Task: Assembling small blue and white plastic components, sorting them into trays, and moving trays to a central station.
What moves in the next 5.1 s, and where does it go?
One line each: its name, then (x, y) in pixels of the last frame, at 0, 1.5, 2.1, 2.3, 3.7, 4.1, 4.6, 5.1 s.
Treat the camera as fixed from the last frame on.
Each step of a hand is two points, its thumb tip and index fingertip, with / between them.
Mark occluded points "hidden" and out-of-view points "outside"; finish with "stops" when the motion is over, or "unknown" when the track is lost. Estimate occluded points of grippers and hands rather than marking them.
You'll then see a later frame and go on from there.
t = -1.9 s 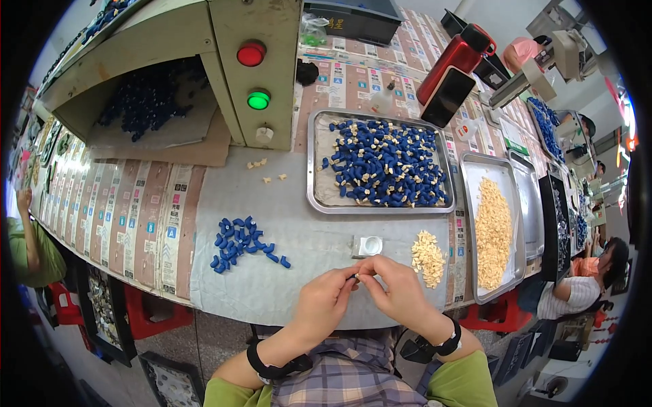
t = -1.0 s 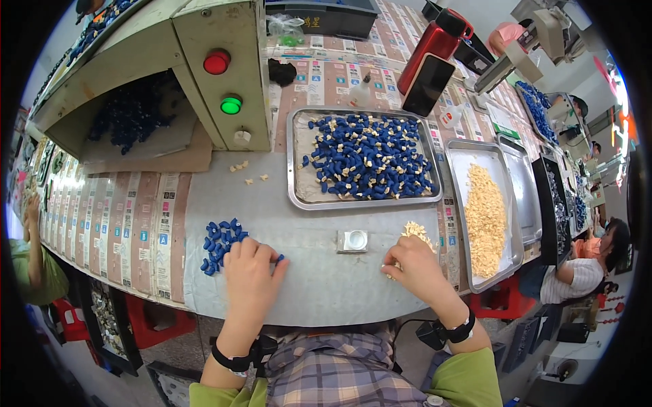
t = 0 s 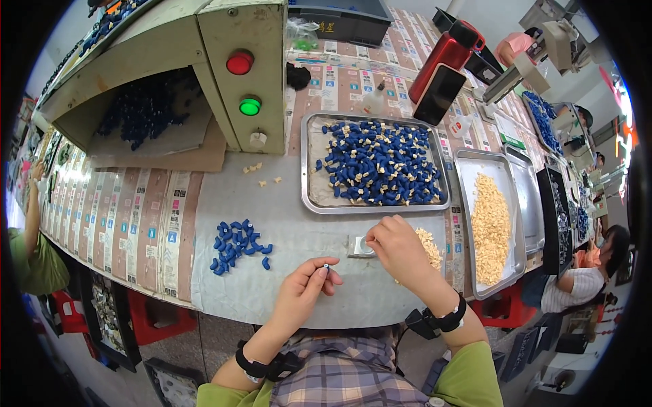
small blue plastic part: (326, 268) (354, 241) hidden hidden hidden hidden hidden hidden
small blue plastic part: (266, 263) (266, 263) (294, 261) (329, 269) (348, 271) (346, 274) hidden hidden
left hand: (325, 270)/(337, 265) (325, 269)/(324, 255) (288, 269)/(285, 262) (321, 272)/(324, 266) (351, 278)/(351, 268) (352, 279)/(351, 269) (303, 261)/(296, 248) (276, 258)/(269, 250)
right hand: (373, 243)/(375, 241) (372, 238)/(374, 233) (401, 282)/(405, 275) (400, 283)/(403, 275) (370, 265)/(370, 262) (361, 272)/(361, 268) (384, 208)/(387, 203) (411, 267)/(414, 265)

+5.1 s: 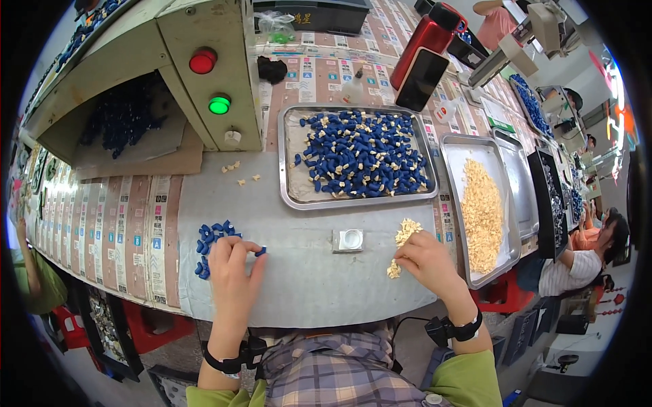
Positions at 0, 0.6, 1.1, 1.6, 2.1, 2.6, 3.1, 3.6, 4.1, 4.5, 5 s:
small blue plastic part: (261, 251) (316, 276) (318, 274) (326, 278) (336, 277) (327, 272) (326, 272) (327, 275) (371, 184) hidden hidden
tiny cream plastic piece: hidden hidden hidden hidden (347, 279) (357, 248) (347, 254) (337, 269) (372, 179) hidden hidden
left hand: (260, 259)/(252, 252) (319, 281)/(313, 271) (323, 281)/(322, 270) (331, 282)/(330, 274) (341, 282)/(339, 272) (332, 277)/(334, 269) (329, 276)/(331, 267) (331, 278)/(328, 268) (265, 256)/(262, 243) (244, 259)/(241, 252) (337, 286)/(335, 275)
right hand: (401, 260)/(403, 257) (397, 259)/(400, 255) (399, 245)/(400, 242) (388, 257)/(391, 253) (354, 280)/(350, 272) (362, 249)/(362, 245) (355, 256)/(357, 253) (344, 271)/(344, 270) (382, 197)/(386, 194) (396, 269)/(398, 264) (369, 280)/(369, 275)

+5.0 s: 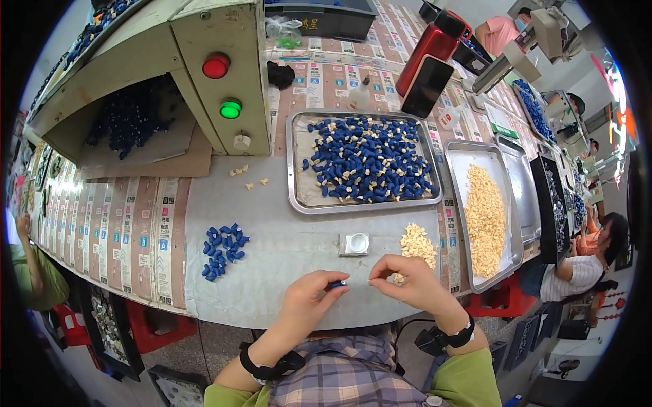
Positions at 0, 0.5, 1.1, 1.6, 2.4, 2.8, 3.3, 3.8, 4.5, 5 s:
small blue plastic part: hidden hidden hidden hidden (239, 258) hidden hidden hidden (328, 276) (340, 284)
tiny cream plastic piece: (369, 283) (364, 251) (349, 270) (346, 272) hidden hidden hidden hidden hidden hidden
tiny cream plastic piece: hidden hidden hidden hidden hidden hidden (323, 273) (246, 170) (265, 179) (265, 179)
left hand: (344, 289)/(342, 277) (343, 285)/(341, 274) (339, 281)/(338, 268) (340, 281)/(339, 272) (246, 258)/(238, 254) (298, 268)/(298, 263) (324, 279)/(325, 273) (254, 187)/(249, 180) (321, 273)/(324, 268) (338, 288)/(342, 279)
right hand: (375, 283)/(375, 278) (368, 254)/(370, 251) (358, 268)/(359, 266) (351, 273)/(353, 271) (411, 265)/(413, 262) (410, 263)/(413, 261) (332, 276)/(332, 266) (409, 268)/(412, 266) (396, 264)/(400, 259) (373, 276)/(372, 269)

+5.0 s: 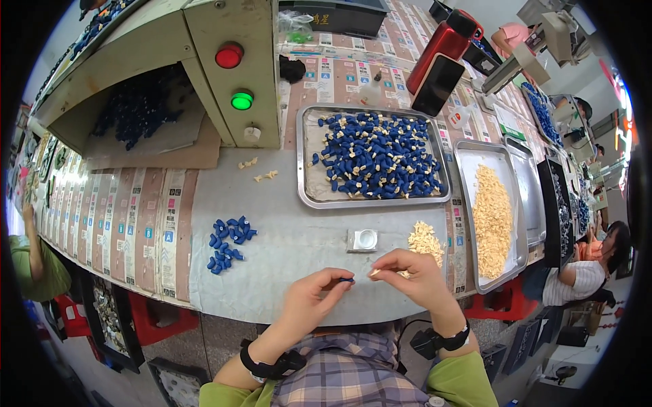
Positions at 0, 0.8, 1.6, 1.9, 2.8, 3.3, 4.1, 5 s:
clear glue bottle with red label: (459, 118) (459, 118) (459, 118) (459, 118) (459, 118) (459, 118) (493, 129) (400, 236)
small blue plastic part: (346, 280) (335, 272) (345, 270) (345, 270) hidden hidden hidden hidden
tiny cream plastic piece: (374, 272) (372, 240) (361, 263) (357, 267) hidden hidden hidden hidden
left hand: (345, 285)/(348, 275) (337, 277)/(335, 272) (345, 274)/(343, 265) (345, 275)/(345, 267) (278, 252)/(274, 234) (288, 258)/(289, 248) (287, 256)/(290, 251) (292, 256)/(295, 249)
right hand: (381, 273)/(379, 266) (376, 240)/(380, 238) (367, 264)/(365, 261) (363, 266)/(363, 265) (434, 147)/(433, 139) (468, 105)/(470, 105) (483, 131)/(487, 129) (415, 236)/(404, 219)

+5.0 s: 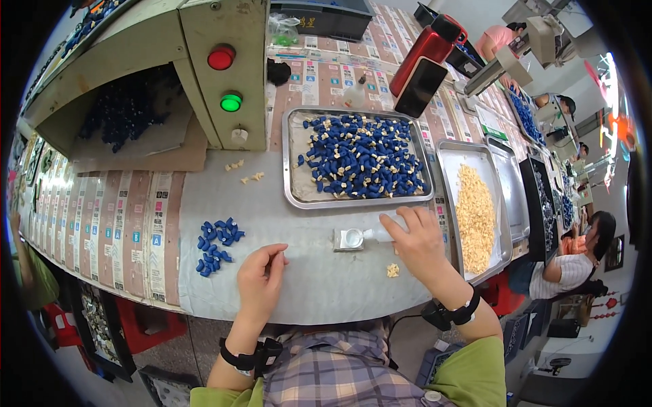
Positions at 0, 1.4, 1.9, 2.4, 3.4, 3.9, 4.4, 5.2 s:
clear glue bottle with red label: (385, 234) (431, 117) (428, 106) (446, 103) hidden hidden hidden hidden
left hand: (279, 257)/(282, 250) (262, 250)/(262, 242) (254, 252)/(255, 246) (263, 248)/(263, 239) (265, 257)/(267, 249) (235, 258)/(213, 227) (258, 238)/(253, 225) (263, 244)/(258, 228)
right hand: (399, 234)/(389, 218) (431, 127)/(432, 118) (432, 113)/(439, 108) (443, 107)/(458, 108) (477, 257)/(474, 242) (472, 250)/(463, 244) (431, 247)/(426, 241) (412, 252)/(403, 246)

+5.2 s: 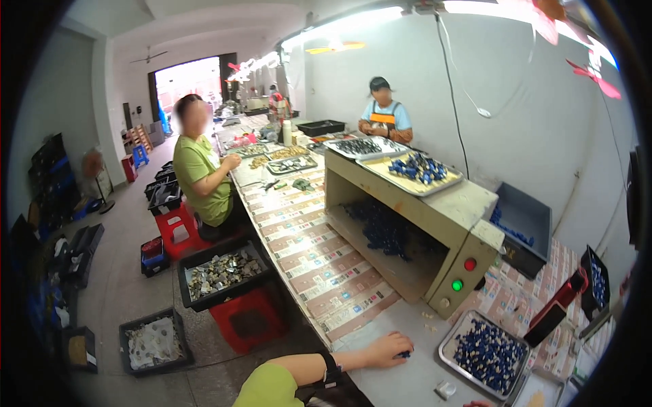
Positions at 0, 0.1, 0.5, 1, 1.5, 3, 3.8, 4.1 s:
left hand: (402, 360)/(410, 350) (401, 361)/(409, 350) (401, 353)/(410, 345) (398, 348)/(406, 342) (396, 353)/(405, 349) (441, 359)/(443, 349) unknown
right hand: outside/(472, 403) outside outside outside outside unknown

